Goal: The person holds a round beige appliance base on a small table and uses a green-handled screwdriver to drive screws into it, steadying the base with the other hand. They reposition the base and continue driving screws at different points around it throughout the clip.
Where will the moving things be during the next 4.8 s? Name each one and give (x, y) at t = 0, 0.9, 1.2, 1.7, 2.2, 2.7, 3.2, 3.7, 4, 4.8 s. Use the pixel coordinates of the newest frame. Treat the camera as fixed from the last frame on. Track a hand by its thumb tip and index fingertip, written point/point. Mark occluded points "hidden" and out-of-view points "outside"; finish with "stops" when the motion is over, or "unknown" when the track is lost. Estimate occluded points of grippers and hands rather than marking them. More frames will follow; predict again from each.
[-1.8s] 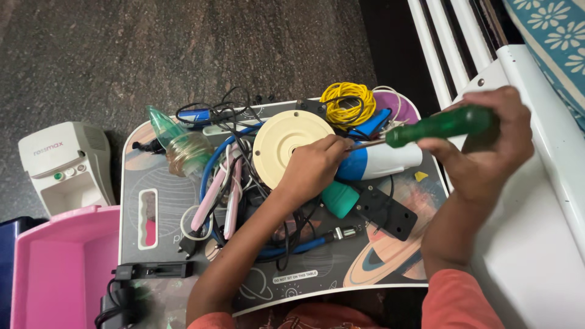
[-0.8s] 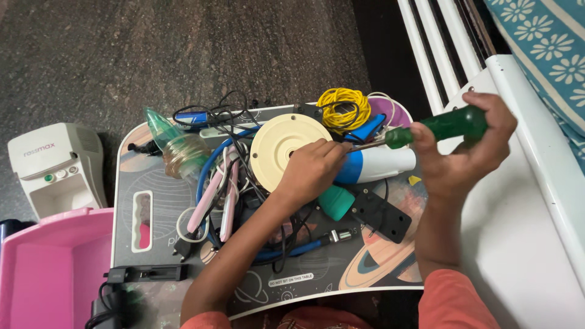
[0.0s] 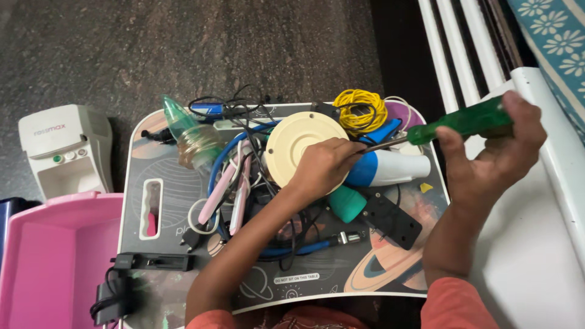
green-handled screwdriver: (437, 129) (475, 137) (483, 139) (491, 145) (477, 135) (485, 147) (490, 160) (501, 179) (500, 168) (487, 139)
left hand: (359, 161)/(361, 150) (389, 164)/(392, 155) (392, 164)/(394, 156) (394, 165)/(396, 157) (389, 165)/(392, 155) (390, 167)/(394, 158) (391, 172)/(394, 161) (394, 172)/(399, 163) (396, 170)/(399, 161) (388, 170)/(390, 163)
right hand: (439, 128)/(511, 104) (469, 143)/(538, 113) (488, 155)/(552, 110) (492, 154)/(567, 120) (486, 146)/(551, 111) (482, 156)/(567, 130) (473, 165)/(544, 135) (504, 197)/(566, 133) (503, 188)/(526, 152) (479, 149)/(577, 107)

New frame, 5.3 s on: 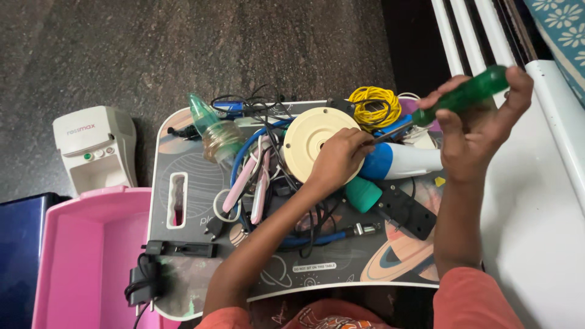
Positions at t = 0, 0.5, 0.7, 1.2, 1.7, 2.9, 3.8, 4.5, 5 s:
green-handled screwdriver: (440, 108) (498, 132) (500, 111) (474, 27) (478, 41) (449, 60) (442, 53) (463, 40) (457, 47)
left hand: (371, 149)/(371, 142) (380, 164)/(380, 156) (389, 149)/(389, 143) (382, 105)/(383, 95) (383, 116)/(385, 103) (376, 120)/(374, 112) (368, 114)/(380, 101) (371, 108)/(377, 100) (380, 111)/(380, 98)
right hand: (434, 112)/(500, 83) (480, 106)/(567, 105) (478, 88)/(547, 49) (452, 35)/outside (482, 46)/outside (433, 81)/(505, 12) (433, 76)/(499, 4) (448, 62)/outside (435, 61)/(520, 0)

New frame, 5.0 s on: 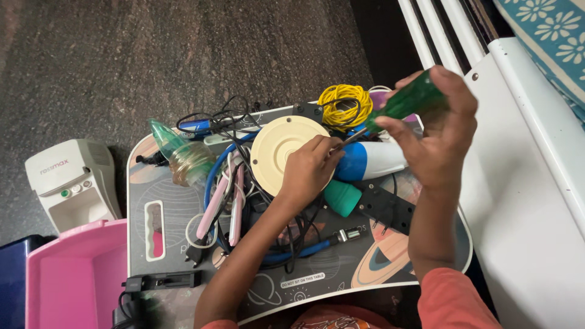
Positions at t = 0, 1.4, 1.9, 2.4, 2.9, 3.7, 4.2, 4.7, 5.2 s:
green-handled screwdriver: (392, 112) (403, 101) (402, 113) (397, 105) (403, 112) (399, 135) (392, 121) (390, 120) (384, 122)
right hand: (377, 120)/(436, 77) (394, 106)/(451, 60) (387, 120)/(453, 74) (403, 110)/(449, 56) (388, 120)/(457, 77) (379, 142)/(447, 103) (392, 134)/(439, 82) (389, 131)/(436, 81) (370, 132)/(430, 86)

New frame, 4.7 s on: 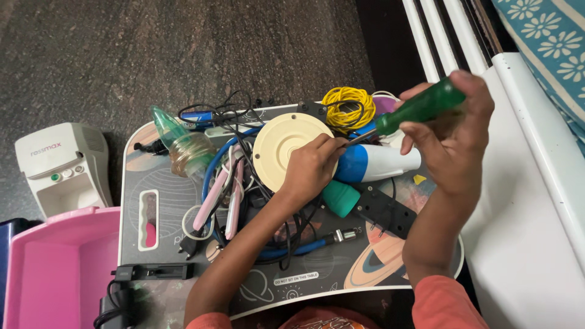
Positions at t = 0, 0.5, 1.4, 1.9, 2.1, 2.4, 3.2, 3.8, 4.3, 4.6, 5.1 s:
green-handled screwdriver: (407, 113) (402, 114) (405, 120) (403, 123) (402, 122) (402, 121) (397, 126) stops
left hand: (342, 152)/(344, 143) (340, 156)/(341, 146) (341, 157)/(340, 147) (339, 157)/(335, 149) (339, 157)/(335, 149) (339, 150)/(337, 148) (333, 156)/(336, 150) (338, 166)/(341, 152) (333, 161)/(338, 152) (336, 162)/(340, 154) (342, 161)/(340, 155)
right hand: (405, 125)/(458, 75) (386, 124)/(454, 78) (394, 138)/(447, 94) (393, 138)/(448, 90) (393, 135)/(452, 87) (389, 137)/(450, 87) (386, 139)/(445, 94) (389, 138)/(451, 90) (385, 136)/(446, 88) (386, 140)/(443, 94) (386, 139)/(443, 94)

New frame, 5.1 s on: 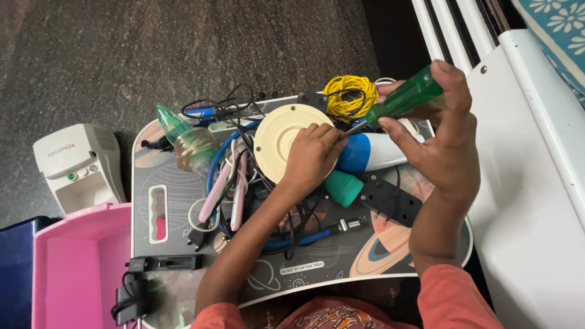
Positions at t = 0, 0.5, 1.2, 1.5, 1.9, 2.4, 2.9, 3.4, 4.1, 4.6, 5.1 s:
green-handled screwdriver: (394, 103) (392, 104) (374, 109) (388, 97) (400, 111) (391, 97) (389, 98) (398, 95) (407, 107) (404, 107) (415, 119)
right hand: (383, 118)/(435, 67) (381, 120)/(433, 65) (386, 122)/(414, 71) (374, 114)/(428, 60) (382, 127)/(443, 52) (385, 110)/(434, 47) (372, 105)/(438, 54) (379, 94)/(452, 49) (420, 115)/(461, 64) (413, 113)/(455, 68) (425, 128)/(468, 86)

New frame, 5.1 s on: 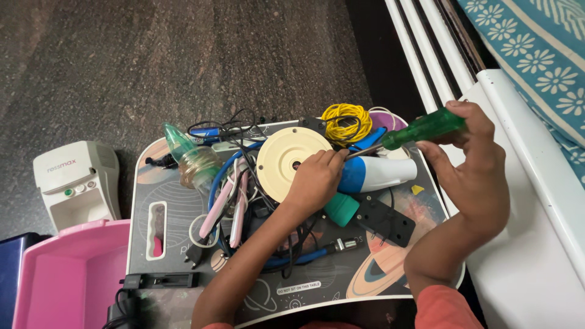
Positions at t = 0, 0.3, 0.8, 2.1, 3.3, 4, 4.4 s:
green-handled screwdriver: (409, 133) (414, 137) (418, 143) (387, 136) (386, 136) (383, 138) (381, 139)
left hand: (342, 168)/(345, 151) (343, 167)/(346, 154) (342, 170)/(346, 154) (334, 170)/(335, 156) (334, 169)/(330, 162) stops
right hand: (419, 142)/(455, 103) (428, 145)/(462, 111) (432, 153)/(468, 120) (392, 143)/(428, 103) (390, 142)/(426, 101) (387, 143)/(424, 104) (386, 144)/(423, 105)

